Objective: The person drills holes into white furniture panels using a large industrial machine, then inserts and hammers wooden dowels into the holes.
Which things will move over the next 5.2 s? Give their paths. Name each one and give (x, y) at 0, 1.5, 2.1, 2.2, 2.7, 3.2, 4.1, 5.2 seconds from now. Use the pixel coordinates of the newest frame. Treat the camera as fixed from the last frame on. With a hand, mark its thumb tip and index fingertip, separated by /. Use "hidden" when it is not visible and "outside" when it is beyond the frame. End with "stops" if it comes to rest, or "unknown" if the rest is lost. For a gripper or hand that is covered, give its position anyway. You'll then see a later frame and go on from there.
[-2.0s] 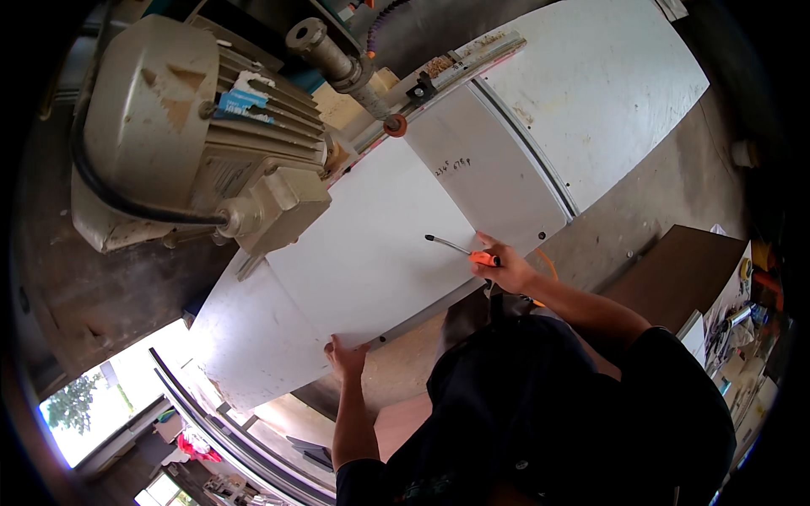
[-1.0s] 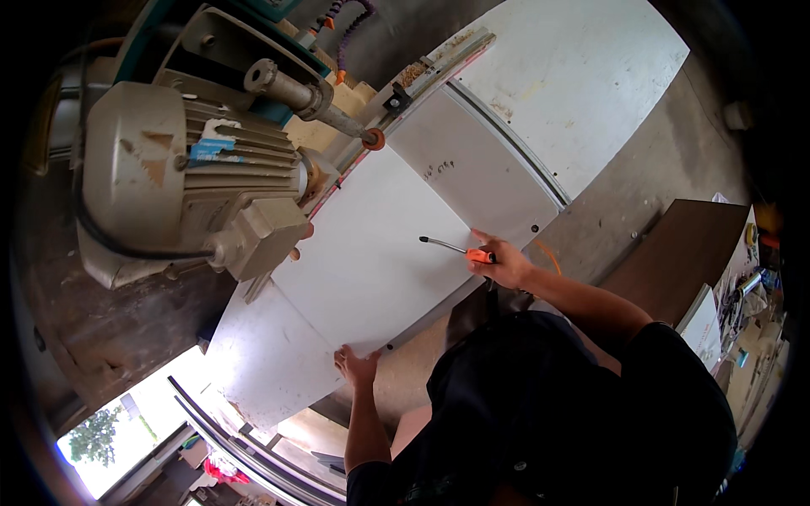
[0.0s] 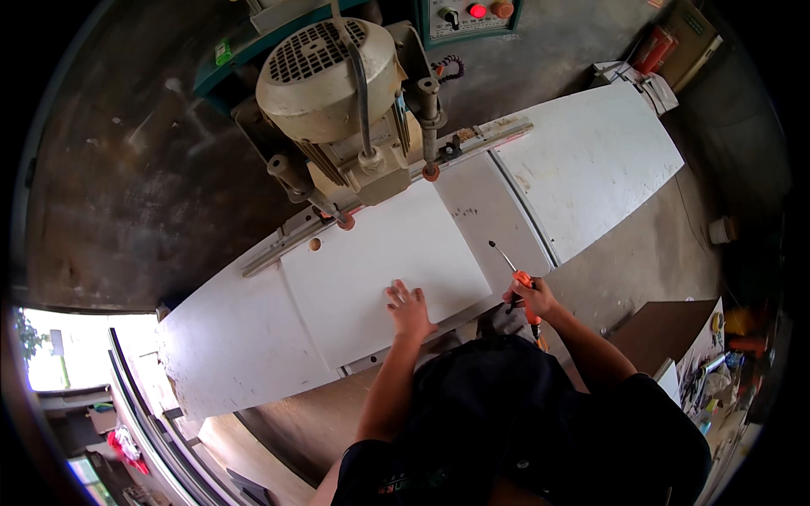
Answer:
orange air blow gun: (523, 281) (552, 303) (431, 259) (427, 281) (531, 230) (478, 201) (516, 501) (389, 465)
white furniture panel: (383, 269) (381, 278) (392, 289) (405, 287) (404, 286) (416, 346) outside outside
left hand: (434, 328)/(415, 290) (429, 319)/(405, 286) (397, 351)/(366, 357) (416, 357)/(389, 370) (415, 341)/(420, 337) (427, 325)/(418, 324) outside outside
right hand: (513, 280)/(510, 292) (545, 305)/(559, 311) (417, 271)/(438, 274) (413, 292)/(435, 288) (526, 242)/(539, 239) (459, 207)/(474, 210) outside/(523, 503) (393, 473)/(400, 462)

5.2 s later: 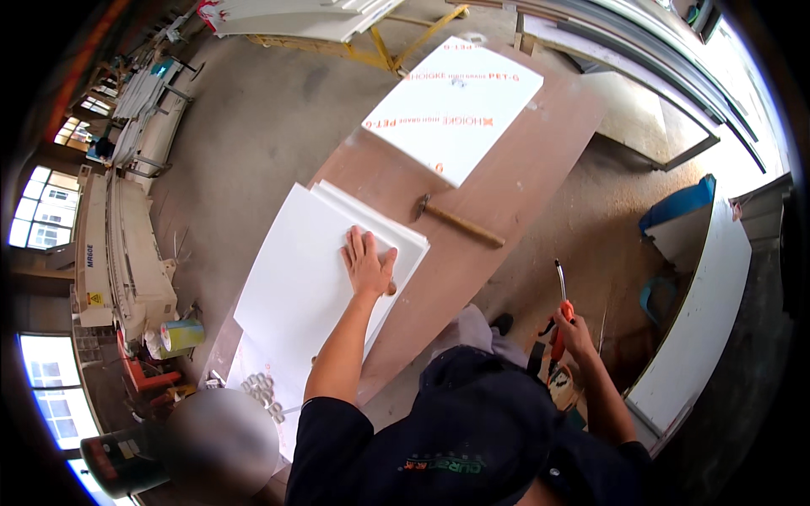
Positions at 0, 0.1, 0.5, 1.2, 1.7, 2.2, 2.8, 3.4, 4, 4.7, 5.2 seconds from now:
orange air blow gun: (564, 319) (573, 305) (574, 230) (526, 170) (554, 176) (622, 288) outside (516, 501) outside (444, 501) outside
white furniture panel: (310, 285) (311, 278) (303, 244) stops
white furniture panel: (456, 108) (456, 108) (454, 109) (462, 113) (477, 119) (636, 173) (627, 412) (579, 499) (562, 478) (541, 494) (551, 500)
left hand: (391, 250)/(365, 231) (404, 235)/(378, 214) (397, 143)/(373, 129) (408, 159)/(384, 158) (415, 135)/(414, 151) (542, 178)/(530, 170) (651, 356)/(656, 378) (579, 468)/(568, 483) (549, 444)/(540, 444) (541, 442)/(561, 440) (557, 432)/(575, 433)
right hand: (556, 310)/(551, 322) (567, 295)/(559, 308) (561, 230)/(561, 229) (510, 173)/(520, 175) (535, 180)/(540, 178) (621, 279)/(619, 278) outside (522, 498)/(531, 500) outside (451, 498)/(448, 495) outside/(464, 504)

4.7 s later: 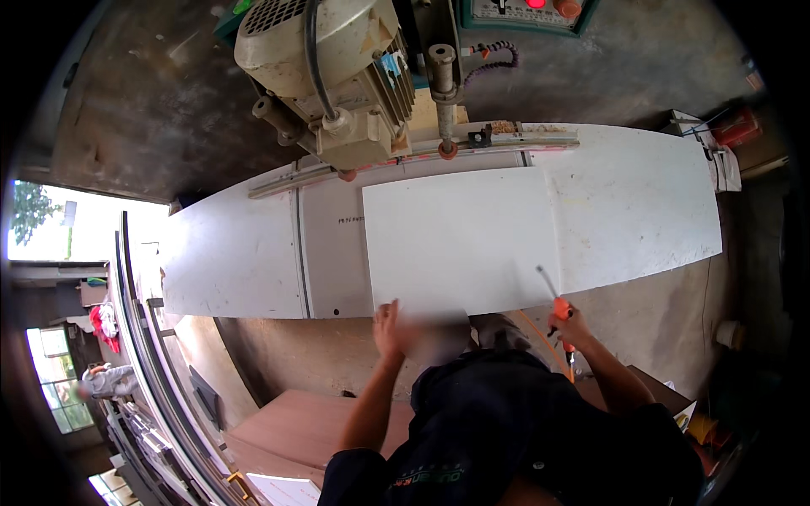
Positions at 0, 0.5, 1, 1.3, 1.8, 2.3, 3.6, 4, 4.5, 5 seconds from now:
orange air blow gun: (562, 312) (565, 278) (567, 276) (571, 275) (559, 312) (559, 287) (620, 294) (488, 318) (571, 242) (481, 261)
white furniture panel: (463, 240) (455, 228) (455, 227) (456, 226) (455, 227) (458, 226) (455, 223) (435, 233) (451, 225) (378, 238)
left hand: (414, 320)/(396, 302) (398, 305)/(383, 286) (400, 303)/(386, 286) (402, 302)/(387, 283) (452, 293)/(447, 257) (453, 296)/(448, 258) (445, 294)/(438, 258) (386, 307)/(363, 280) (404, 308)/(384, 280) (337, 312)/(312, 289)
right hand: (551, 314)/(554, 311) (550, 276)/(552, 282) (555, 270)/(555, 278) (559, 270)/(559, 280) (551, 308)/(546, 315) (550, 286)/(548, 295) (603, 296)/(603, 309) (481, 326)/(490, 324) (558, 237)/(558, 247) (467, 262)/(470, 264)

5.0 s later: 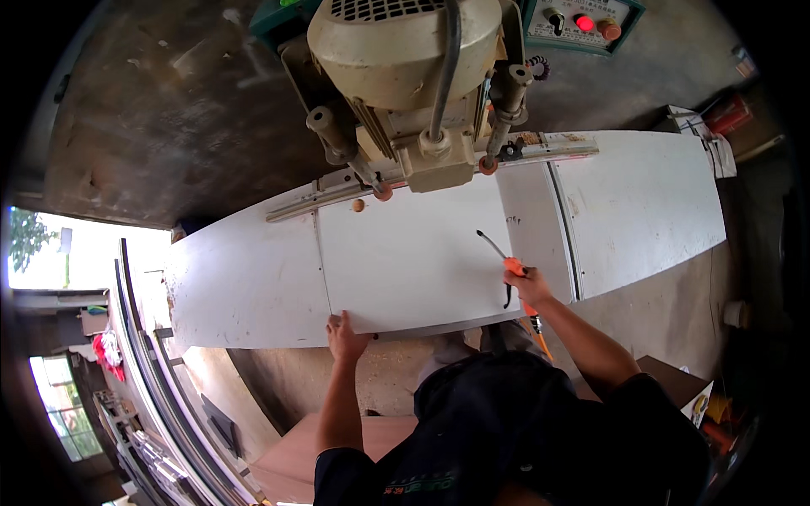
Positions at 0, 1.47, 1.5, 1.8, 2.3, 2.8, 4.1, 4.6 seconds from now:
orange air blow gun: (516, 271) (522, 277) (525, 280) (539, 317) (557, 303) (568, 327) (483, 265) (621, 275)
white furniture panel: (415, 256) (400, 258) (401, 258) (407, 255) (418, 253) (416, 255) (432, 283) (443, 284)
left hand: (370, 334)/(342, 311) (421, 324)/(403, 288) (431, 322)/(414, 285) (444, 320)/(431, 278) (434, 322)/(420, 279) (429, 322)/(415, 278) (445, 359)/(425, 332) (448, 341)/(446, 321)
right hand: (504, 273)/(505, 275) (512, 275)/(511, 284) (515, 278)/(513, 287) (528, 318)/(523, 324) (548, 303)/(544, 314) (561, 333)/(567, 346) (467, 274)/(480, 281) (610, 277)/(609, 287)

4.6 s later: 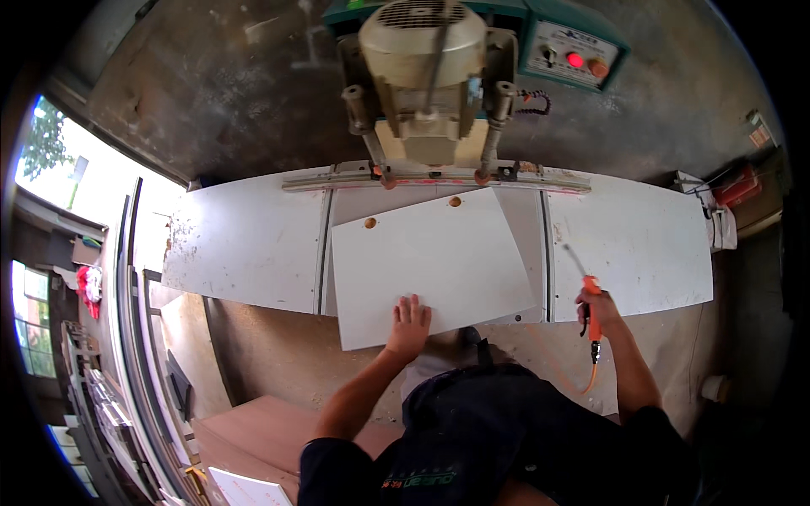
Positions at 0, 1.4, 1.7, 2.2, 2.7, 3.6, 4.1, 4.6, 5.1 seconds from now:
orange air blow gun: (592, 292) (327, 450) (284, 432) (231, 450) (223, 460) outside outside outside (362, 465)
white furniture panel: (428, 268) (256, 481) (269, 489) outside outside outside outside outside outside
left hand: (421, 327)/(424, 308) outside outside outside outside outside outside outside outside
right hand: (582, 292)/(580, 303) (310, 444)/(314, 451) (265, 427)/(274, 436) (213, 453)/(228, 461) (209, 463)/(223, 473) outside outside outside (373, 471)/(376, 464)

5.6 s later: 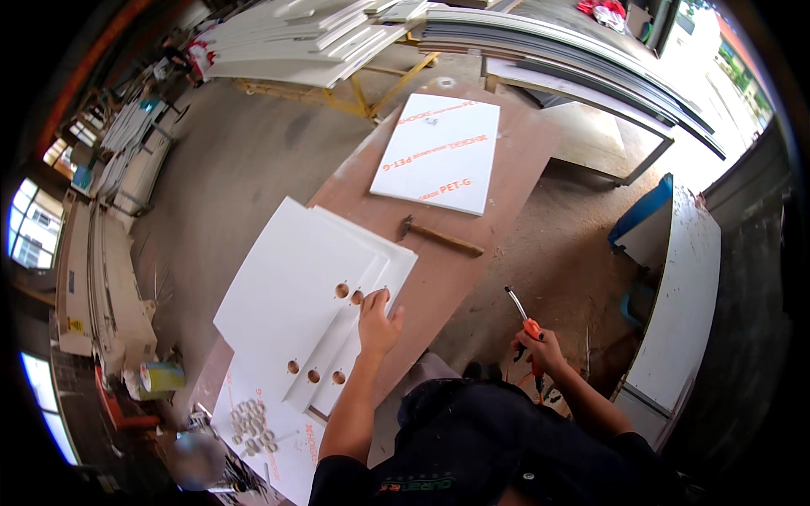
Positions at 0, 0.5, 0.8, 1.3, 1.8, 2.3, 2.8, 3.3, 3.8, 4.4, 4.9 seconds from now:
orange air blow gun: (533, 331) (538, 249) (538, 222) (566, 186) (498, 182) (549, 258) (646, 311) outside outside outside outside
white furniture panel: (438, 152) (440, 155) (456, 153) (480, 146) (420, 106) (413, 137) (583, 223) (568, 467) outside outside (552, 505)
left hand: (400, 310)/(384, 290) (399, 196)/(379, 188) (426, 207)/(403, 198) (479, 212)/(458, 206) (379, 104)/(411, 117) (383, 140)/(386, 136) (545, 173)/(557, 170) (593, 404)/(595, 414) (522, 494)/(523, 490) (581, 462)/(567, 455) (582, 443)/(591, 425)
right hand: (521, 333)/(520, 339) (527, 252)/(527, 259) (526, 224)/(529, 223) (555, 182)/(554, 182) (492, 187)/(485, 189) (539, 263)/(545, 271) (641, 301)/(635, 287) outside outside outside outside

